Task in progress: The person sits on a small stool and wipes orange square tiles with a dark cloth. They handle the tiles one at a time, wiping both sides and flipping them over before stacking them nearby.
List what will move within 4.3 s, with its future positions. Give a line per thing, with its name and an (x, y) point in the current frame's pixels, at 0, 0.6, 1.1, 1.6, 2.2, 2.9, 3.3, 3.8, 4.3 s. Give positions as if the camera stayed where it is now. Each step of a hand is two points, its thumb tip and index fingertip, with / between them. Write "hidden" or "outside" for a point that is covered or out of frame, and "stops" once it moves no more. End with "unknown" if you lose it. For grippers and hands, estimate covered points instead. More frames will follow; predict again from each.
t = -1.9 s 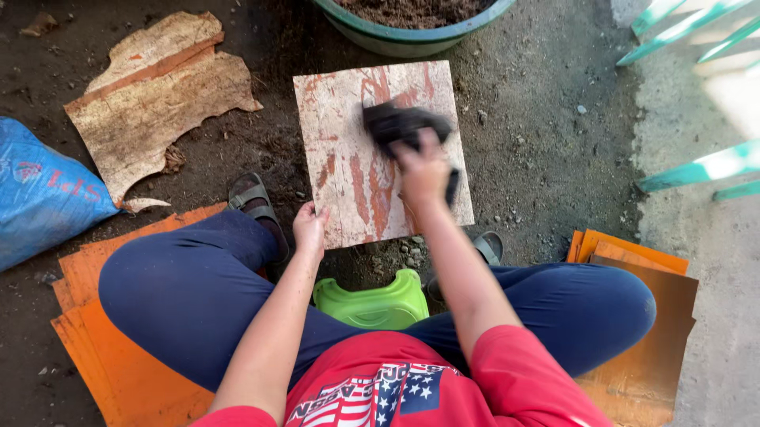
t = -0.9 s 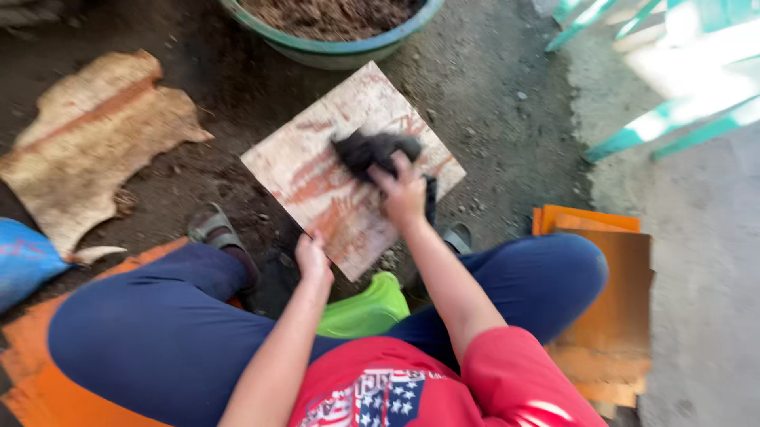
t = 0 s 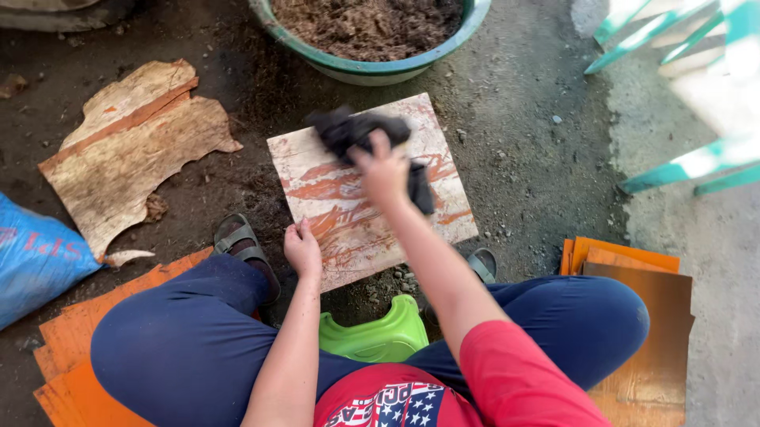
dark cloth: (366, 138) (359, 103) (429, 97) (338, 141) (375, 172) (483, 140) (346, 224) (510, 143) (420, 187)
orange tile with white streaked back: (372, 190) (393, 200) (381, 197) (385, 196) (382, 178) (383, 178) (384, 169) (387, 170) (375, 174)
left hand: (305, 219)/(306, 227) (323, 210)/(318, 215) (316, 208)/(316, 217) (308, 214)/(306, 221) (309, 205)/(318, 204) (295, 222)/(327, 217) (286, 234)/(324, 215) (302, 217)/(314, 214) (313, 219)/(317, 223)
right hand: (371, 167)/(355, 152) (354, 133)/(354, 123) (428, 114)/(421, 107) (336, 173)/(326, 157) (378, 191)/(365, 170) (474, 175)/(466, 147) (345, 258)/(322, 243) (492, 172)/(485, 160) (417, 223)/(406, 205)

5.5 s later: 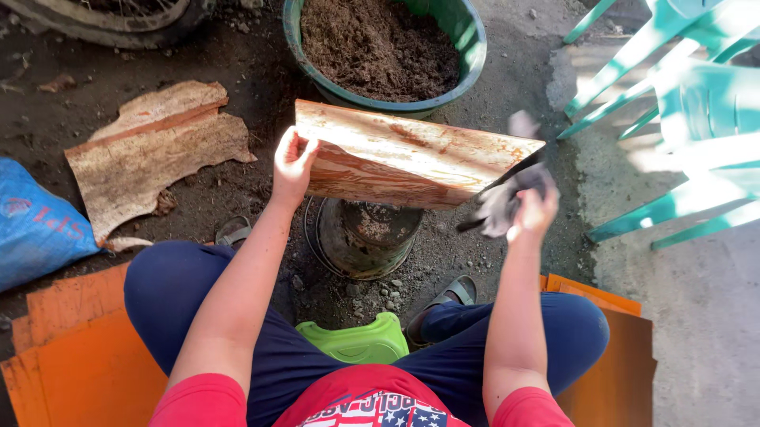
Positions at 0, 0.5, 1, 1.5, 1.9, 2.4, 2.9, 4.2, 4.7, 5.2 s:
dark cloth: (513, 192) (360, 93) (562, 166) (440, 222) (560, 149) (524, 89) (527, 136) (547, 133) (359, 171) (424, 192)
orange tile with white streaked back: (404, 157) (413, 163) (390, 143) (391, 149) (422, 104) (379, 138) (392, 138) (360, 208) (366, 214) (355, 208)
left hand: (317, 139)/(313, 137) (310, 121)/(306, 124) (307, 112)/(301, 113) (295, 116)/(289, 118) (290, 142)/(287, 132) (318, 150)/(288, 129) (407, 92)/(400, 91) (292, 204)/(294, 215) (294, 215)/(292, 222) (281, 202)/(285, 210)
right hand: (522, 190)/(537, 168) (335, 106)/(332, 73) (585, 131)/(586, 119) (455, 194)/(455, 181) (570, 130)/(573, 117) (491, 115)/(493, 97) (543, 123)/(554, 106) (607, 173)/(605, 140) (335, 177)/(361, 142) (439, 203)/(443, 180)

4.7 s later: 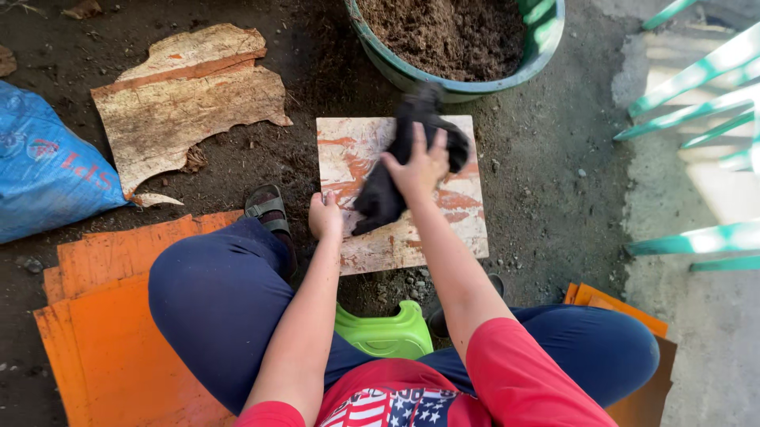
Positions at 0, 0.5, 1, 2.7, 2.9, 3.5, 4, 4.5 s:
dark cloth: (410, 154) (472, 183) (439, 173) (422, 187) (422, 187) (425, 182) stops
orange tile with white streaked back: (400, 193) (392, 187) (283, 55) (625, 410) stops
orange tile with pinkish-brown back: (137, 356) (137, 356) (137, 356) (137, 356) (137, 356) (145, 358) (129, 361) (94, 313)
left hand: (330, 189)/(327, 194) (319, 174)/(321, 182) (199, 140)/(203, 149) unknown
right hand: (381, 157)/(416, 121) (485, 196)/(493, 172) (445, 201)/(452, 171) (582, 332)/(600, 328) (603, 263)/(617, 259) (408, 203)/(415, 155) (408, 203)/(416, 157) (414, 206)/(423, 160)

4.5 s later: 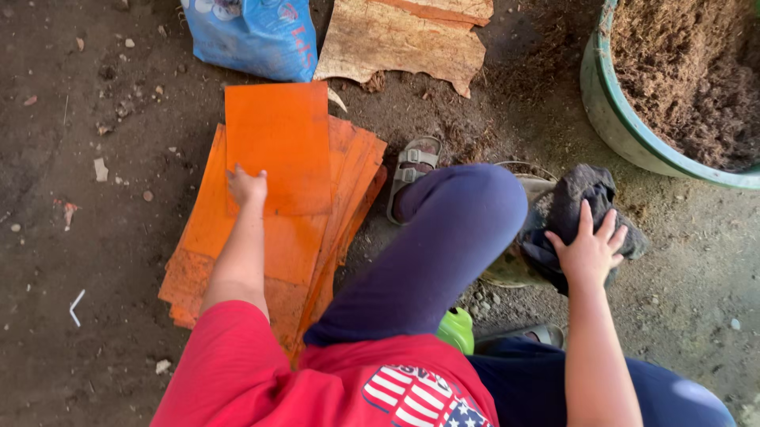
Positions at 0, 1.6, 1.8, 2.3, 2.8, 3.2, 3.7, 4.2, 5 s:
dark cloth: (579, 223) (609, 245) (692, 291) (630, 249) (505, 206) (665, 294) (512, 212) (691, 322) (566, 163)
orange tile with pinkish-brown back: (278, 148) outside (607, 118) (540, 226) (540, 230) (539, 229) (551, 224) (548, 227) (557, 245)
left hand: (267, 165)/(233, 155) outside (458, 20)/(490, 17) (445, 199)/(450, 197) (455, 206)/(459, 202) (460, 208)/(462, 208) (462, 212)/(466, 210) (469, 210)/(472, 208) (471, 236)/(466, 222)
right hand: (545, 237)/(586, 201) (620, 260)/(642, 243) (705, 310)/(744, 307) (637, 278)/(668, 256) (483, 223)/(492, 192) (669, 286)/(679, 273) (503, 227)/(501, 206) (698, 317)/(710, 305) (543, 168)/(534, 144)

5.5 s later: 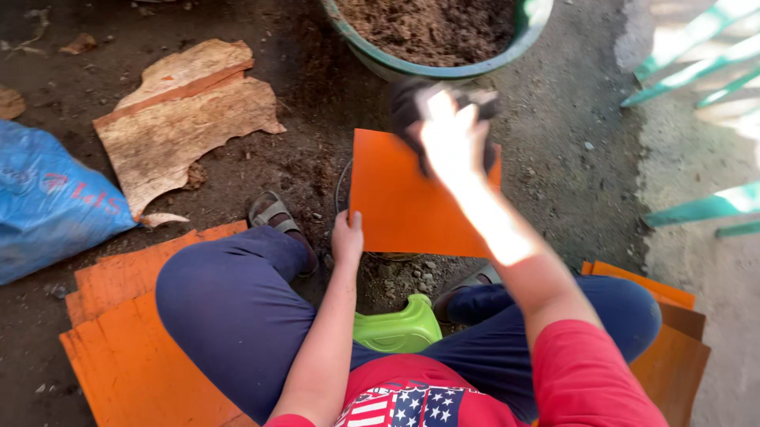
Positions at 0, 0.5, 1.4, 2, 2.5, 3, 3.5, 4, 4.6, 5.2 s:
dark cloth: (439, 119) (445, 144) (400, 180) (504, 223) (513, 190) (506, 192) (505, 71) (604, 127) (511, 193) (569, 85)
orange tile with pinkish-brown back: (424, 196) (418, 197) (423, 196) (411, 189) (432, 133) (423, 147) (421, 154) (443, 150) (432, 145) (458, 135)
left hand: (359, 215)/(351, 213) (351, 218)/(352, 216) (350, 214)/(356, 213) (339, 194)/(328, 184) (340, 128)/(341, 120) (337, 130)/(333, 124) (361, 127)/(361, 122) (359, 127)/(358, 128) (339, 126)/(339, 124) (345, 132)/(303, 126)
right hand: (417, 142)/(417, 128) (423, 150)/(413, 138) (380, 203)/(378, 181) (519, 212)/(521, 188) (519, 186)/(533, 160) (522, 186)/(531, 162) (496, 100)/(507, 79) (606, 138)/(615, 120) (537, 154)/(538, 147) (529, 104)/(541, 72)

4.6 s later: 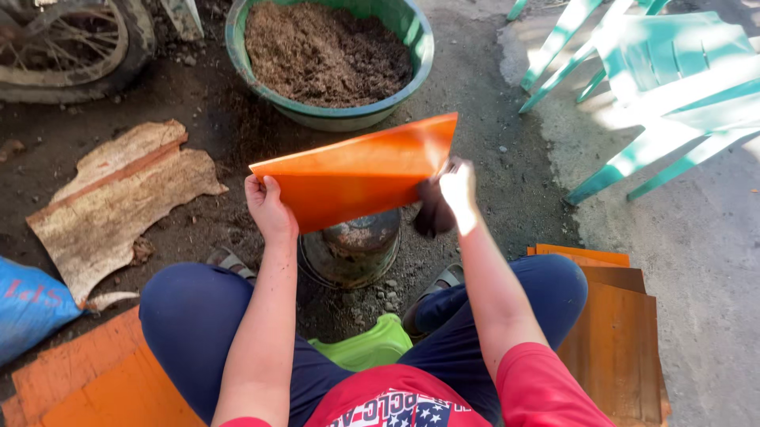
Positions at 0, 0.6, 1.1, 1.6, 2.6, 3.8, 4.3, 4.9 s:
dark cloth: (437, 202) (438, 101) (465, 108) (401, 208) (344, 228) (448, 205) (449, 164) (301, 144)
orange tile with pinkish-brown back: (356, 174) (367, 158) (381, 152) (374, 151) (348, 214) (354, 203) stops
left hand: (268, 173)/(267, 171) (273, 177)/(233, 178) (379, 109)/(358, 77) (363, 116)/(331, 112) (281, 236)/(290, 239) (320, 255)/(326, 245) (320, 200)/(321, 186) (298, 157)/(314, 151)
right hand: (447, 164)/(447, 158) (415, 122)/(415, 96) (485, 102)/(486, 78) (412, 171)/(410, 168) (344, 242)/(328, 223) (464, 191)/(460, 170) (469, 163)/(474, 135) (322, 174)/(319, 145)

